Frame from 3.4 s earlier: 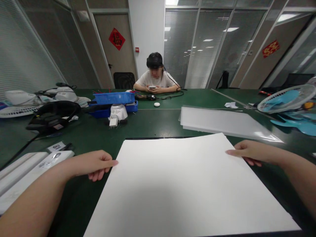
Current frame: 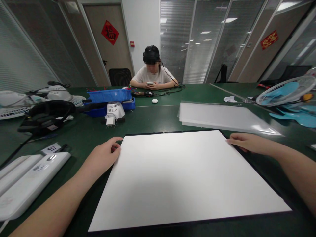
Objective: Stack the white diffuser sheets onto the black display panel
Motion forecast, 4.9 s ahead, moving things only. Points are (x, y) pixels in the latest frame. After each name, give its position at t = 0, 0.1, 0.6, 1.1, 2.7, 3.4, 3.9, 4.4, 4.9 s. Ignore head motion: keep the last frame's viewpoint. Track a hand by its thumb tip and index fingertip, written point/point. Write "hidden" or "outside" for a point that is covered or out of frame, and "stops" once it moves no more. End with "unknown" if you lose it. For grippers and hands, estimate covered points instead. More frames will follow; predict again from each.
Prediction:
opaque white sheet: (177, 171) (177, 172) (178, 172) (176, 172) (180, 171) (184, 170) (184, 170) (182, 170) (178, 170)
left hand: (121, 147)/(123, 140) (120, 147)/(123, 141) (125, 140)/(124, 138) (126, 138)/(124, 131) (126, 144)/(122, 138) (126, 148)/(124, 141) stops
right hand: (225, 139)/(233, 146) (224, 140)/(234, 147) (224, 142)/(234, 146) (224, 140)/(234, 147) (233, 145)/(221, 133) (239, 145)/(225, 131) (239, 144)/(225, 131) (234, 145)/(223, 138) (227, 141)/(236, 146)

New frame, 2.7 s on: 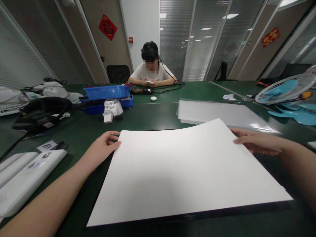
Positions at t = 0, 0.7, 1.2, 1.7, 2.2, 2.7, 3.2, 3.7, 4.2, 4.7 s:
left hand: (123, 142)/(120, 135) (124, 145)/(121, 138) (123, 144)/(121, 138) (122, 144)/(121, 138) (122, 144)/(122, 138) (121, 144)/(123, 138) (122, 143)/(122, 138) (121, 142)/(122, 137) (158, 118)/(161, 118) (189, 105)/(185, 104)
right hand: (231, 143)/(220, 130) (237, 142)/(224, 128) (237, 141)/(224, 129) (232, 143)/(222, 136) (225, 138)/(234, 143) (225, 144)/(235, 143) (226, 143)/(234, 143) (234, 125)/(236, 126) (233, 123)/(233, 119) (233, 122)/(233, 119)

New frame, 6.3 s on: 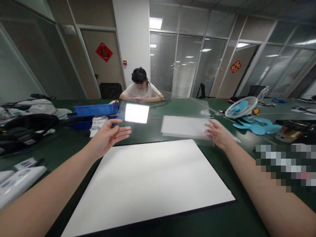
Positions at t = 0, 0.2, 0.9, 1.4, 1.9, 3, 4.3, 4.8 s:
clear acrylic panel: (165, 120) (152, 115) (148, 123) (151, 124) (151, 124) (151, 125) (151, 153) (152, 168)
left hand: (122, 126)/(121, 123) (107, 138)/(105, 134) (106, 142)/(106, 141) (106, 140)/(107, 141) (105, 140)/(107, 143) (106, 139)/(108, 144) (102, 142)/(102, 135) (106, 146)/(107, 141)
right hand: (207, 128)/(209, 120) (198, 123)/(198, 119) (192, 130)/(196, 130) (193, 130)/(196, 131) (195, 129)/(195, 132) (197, 129)/(195, 131) (192, 133)/(193, 128) (191, 135)/(196, 140)

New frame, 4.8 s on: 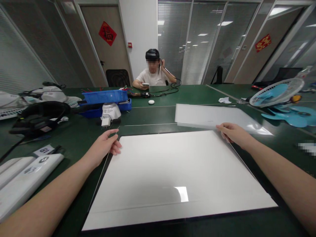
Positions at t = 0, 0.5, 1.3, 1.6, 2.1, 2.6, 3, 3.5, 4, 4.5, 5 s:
clear acrylic panel: (170, 162) (171, 169) (171, 171) (171, 171) (171, 171) (170, 171) stops
left hand: (119, 135)/(119, 130) (120, 140)/(117, 142) (125, 142)/(122, 140) (125, 143)/(120, 139) (127, 146)/(122, 138) (126, 147)/(121, 136) (126, 145)/(121, 138) (123, 142)/(122, 137) (119, 142)/(122, 135) (117, 144)/(118, 134) (117, 143)/(119, 136)
right hand: (214, 126)/(220, 132) (213, 133)/(218, 138) (212, 135)/(218, 139) (210, 135)/(219, 140) (210, 135)/(219, 139) (209, 135)/(220, 139) (209, 135)/(220, 138) (211, 136)/(211, 132) (213, 134)/(211, 132) stops

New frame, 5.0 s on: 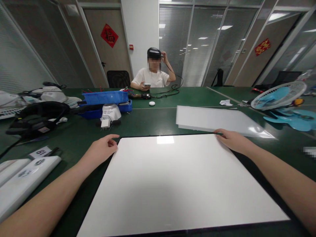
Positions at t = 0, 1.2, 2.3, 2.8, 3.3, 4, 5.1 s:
translucent diffuser film: (217, 120) (216, 120) (218, 120) (217, 120) (221, 116) (203, 131) (170, 181)
left hand: (117, 146)/(119, 138) (117, 146)/(119, 139) (117, 147)/(119, 140) (117, 146)/(120, 140) (117, 147)/(120, 139) (117, 145)/(120, 138) (126, 148)/(133, 144)
right hand: (216, 136)/(213, 134) (225, 131)/(229, 128) (233, 130)/(246, 136) (233, 130)/(246, 134) (238, 120)/(246, 123) (246, 132)/(238, 123) (221, 132)/(224, 142)

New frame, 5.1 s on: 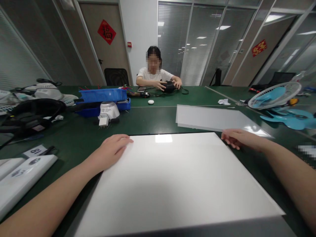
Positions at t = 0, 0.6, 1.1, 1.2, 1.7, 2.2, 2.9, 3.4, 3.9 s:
left hand: (125, 146)/(132, 143) (129, 152)/(130, 140) (130, 151)/(129, 139) (129, 150)/(128, 139) (126, 147)/(123, 134) (124, 147)/(123, 134) (125, 147)/(125, 138) stops
right hand: (220, 130)/(223, 140) (221, 150)/(220, 143) (214, 138)/(215, 134) stops

